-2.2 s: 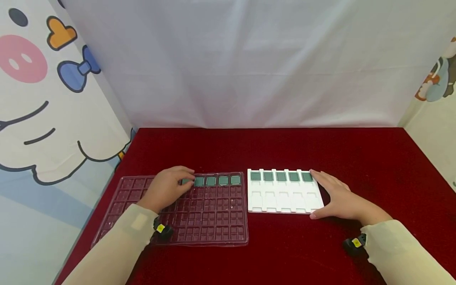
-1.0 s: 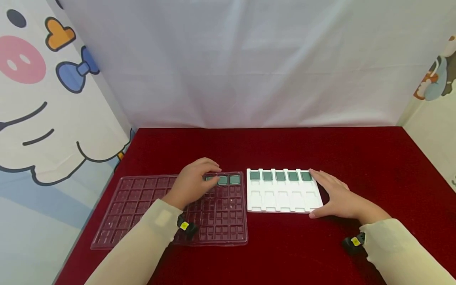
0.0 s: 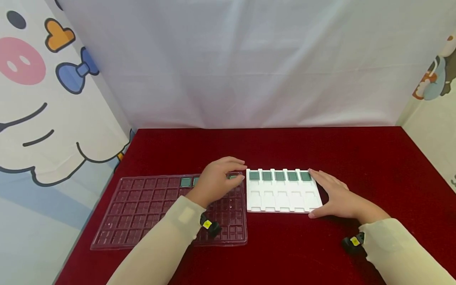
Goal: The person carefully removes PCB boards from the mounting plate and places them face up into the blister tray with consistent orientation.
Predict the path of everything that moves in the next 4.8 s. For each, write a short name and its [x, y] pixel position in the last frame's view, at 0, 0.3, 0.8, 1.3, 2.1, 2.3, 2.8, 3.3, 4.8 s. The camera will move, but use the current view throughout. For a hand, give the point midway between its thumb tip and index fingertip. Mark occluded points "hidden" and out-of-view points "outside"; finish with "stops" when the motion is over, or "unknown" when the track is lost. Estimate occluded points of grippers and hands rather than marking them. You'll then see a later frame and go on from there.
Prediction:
small green square PCB board: [254, 176] [254, 176] [254, 176] [254, 176] [254, 176] [254, 176] [254, 176] [253, 175] [243, 182]
left hand: [241, 170] [245, 170] [252, 169] [253, 172] [252, 175] [253, 175] [253, 175] [253, 174] [244, 179]

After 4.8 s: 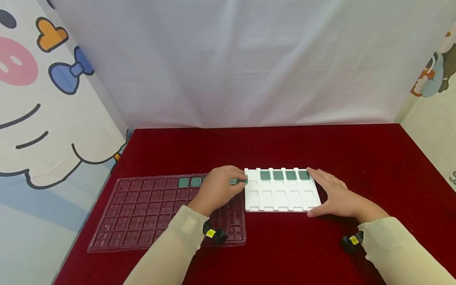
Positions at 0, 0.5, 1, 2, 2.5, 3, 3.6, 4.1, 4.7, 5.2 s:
small green square PCB board: [241, 181] [235, 184] [235, 187] [233, 191] [234, 192] [234, 192] [233, 190] hidden hidden hidden
left hand: [243, 179] [236, 181] [235, 185] [233, 188] [233, 188] [232, 187] [235, 185] [241, 183] [255, 179] [261, 179]

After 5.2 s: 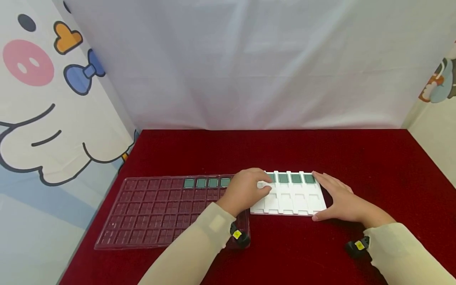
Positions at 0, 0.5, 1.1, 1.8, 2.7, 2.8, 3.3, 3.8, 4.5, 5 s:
small green square PCB board: [271, 178] [271, 178] [270, 177] [270, 178] [271, 178] [271, 178] [270, 177] [272, 178] [268, 176] [261, 179]

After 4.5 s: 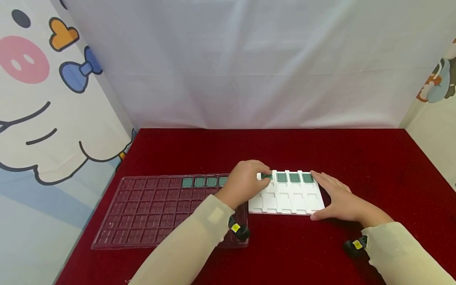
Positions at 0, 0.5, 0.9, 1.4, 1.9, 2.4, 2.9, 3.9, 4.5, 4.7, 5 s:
small green square PCB board: [266, 176] [259, 179] [251, 179] [246, 182] [240, 186] [233, 187] [228, 188] [225, 192] stops
left hand: [265, 174] [258, 176] [251, 177] [247, 180] [241, 183] [236, 184] [231, 185] [227, 189] stops

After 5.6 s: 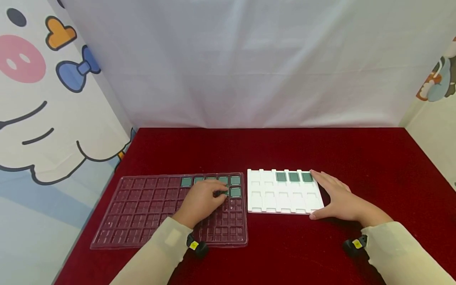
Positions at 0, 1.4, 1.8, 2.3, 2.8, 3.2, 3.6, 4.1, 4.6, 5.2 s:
left hand: [225, 190] [226, 189] [229, 188] [235, 188] [247, 188] [260, 188] [270, 188] [279, 184] [285, 180] [286, 176]

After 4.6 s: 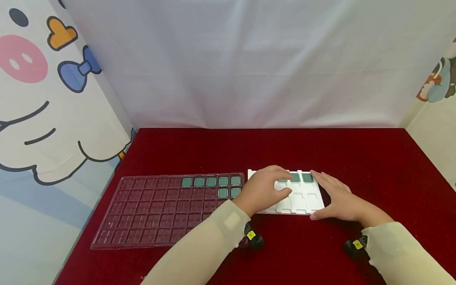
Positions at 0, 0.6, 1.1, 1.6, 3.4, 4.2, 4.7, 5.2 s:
left hand: [285, 181] [287, 176] [285, 173] [284, 174] [278, 176] stops

